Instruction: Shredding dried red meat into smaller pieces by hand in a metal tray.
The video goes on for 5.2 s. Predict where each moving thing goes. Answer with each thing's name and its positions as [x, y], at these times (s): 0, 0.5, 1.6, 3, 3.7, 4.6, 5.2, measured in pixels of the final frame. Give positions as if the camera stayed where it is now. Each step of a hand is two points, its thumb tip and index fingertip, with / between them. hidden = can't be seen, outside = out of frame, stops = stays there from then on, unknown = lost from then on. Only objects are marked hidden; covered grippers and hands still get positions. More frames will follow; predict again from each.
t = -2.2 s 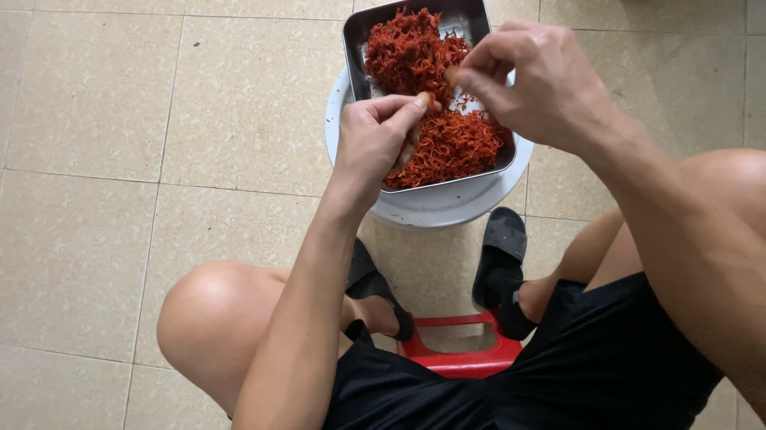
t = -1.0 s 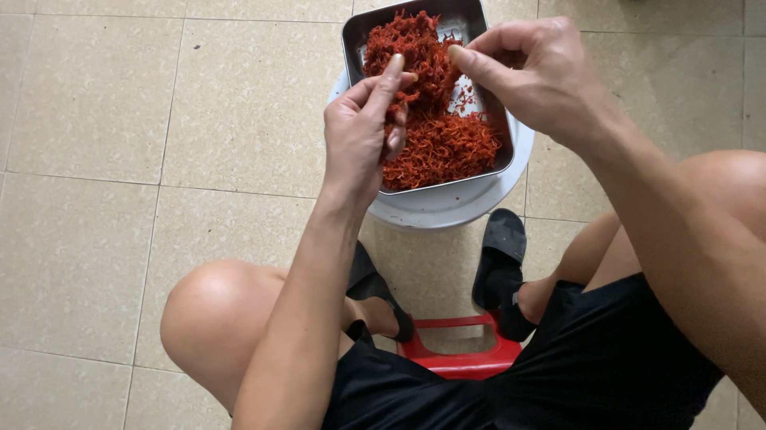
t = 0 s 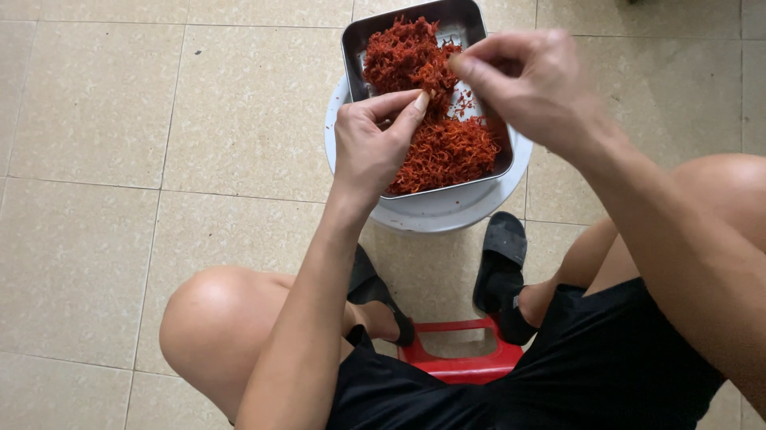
left hand: [423, 105]/[424, 93] [425, 107]/[427, 90] [419, 105]/[422, 98] [424, 100]/[431, 101] [416, 105]/[422, 102] [425, 105]/[432, 106] [425, 110]/[431, 101]
right hand: [459, 67]/[458, 72] [459, 69]/[459, 67] [457, 68]/[451, 71] [443, 97]/[433, 86] [485, 25]/[484, 29] [442, 88]/[438, 98] [450, 95]/[443, 102]

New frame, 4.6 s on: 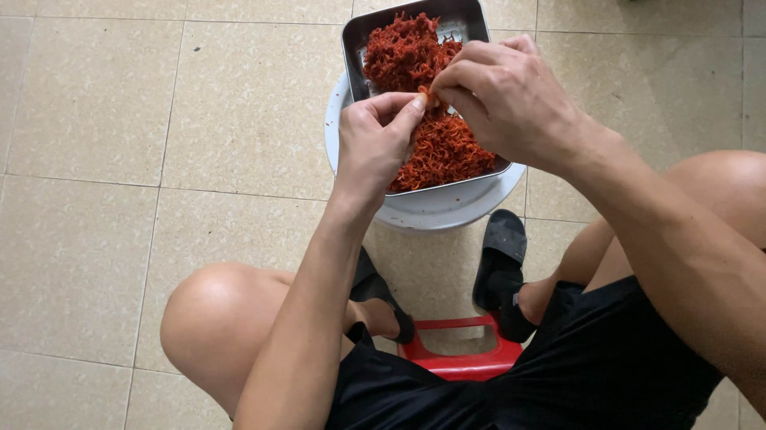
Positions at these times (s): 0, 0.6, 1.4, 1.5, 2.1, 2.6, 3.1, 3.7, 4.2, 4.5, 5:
small clump of dried red meat strands: [427, 97] [431, 92] [430, 88] [422, 90] [441, 116] [413, 118] [413, 118] [416, 118] [403, 114] [430, 89] [427, 86]
left hand: [424, 104]/[432, 105] [424, 109]/[431, 100] [423, 99]/[427, 88] [411, 99]/[415, 89] [434, 125]/[418, 127] [405, 89]/[410, 51] [404, 86]/[425, 68] [410, 83]/[425, 62] [399, 79]/[422, 71] [432, 96]/[439, 90] [423, 94]/[431, 88]
right hand: [442, 87]/[437, 97] [450, 94]/[443, 101] [449, 94]/[448, 90] [453, 85]/[448, 80] [457, 119]/[463, 100] [443, 99]/[441, 95] [448, 75]/[455, 81] [434, 89]/[433, 91] [449, 63]/[459, 71] [446, 66]/[457, 76] [454, 51]/[463, 66]

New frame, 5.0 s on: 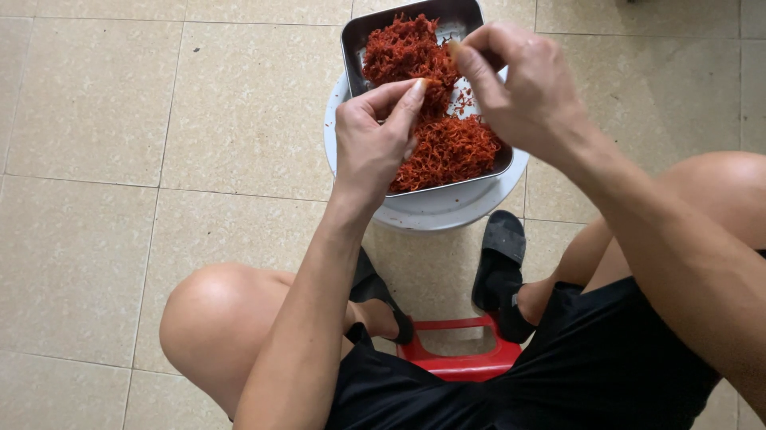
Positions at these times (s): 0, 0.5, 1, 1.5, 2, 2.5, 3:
small clump of dried red meat strands: [427, 86] [430, 89] [430, 86] [427, 81] [431, 81] [437, 91] [414, 97]
left hand: [423, 94]/[431, 89] [428, 99]/[433, 91] [424, 97]/[429, 84] [422, 86]/[435, 87] [426, 87]/[421, 124] [434, 102]/[435, 90] [409, 100]/[413, 96]
right hand: [454, 52]/[463, 66] [449, 61]/[457, 70] [438, 78]/[450, 84] [447, 74]/[455, 75] [446, 77]/[453, 75] [442, 77]/[455, 77] [462, 61]/[462, 66]

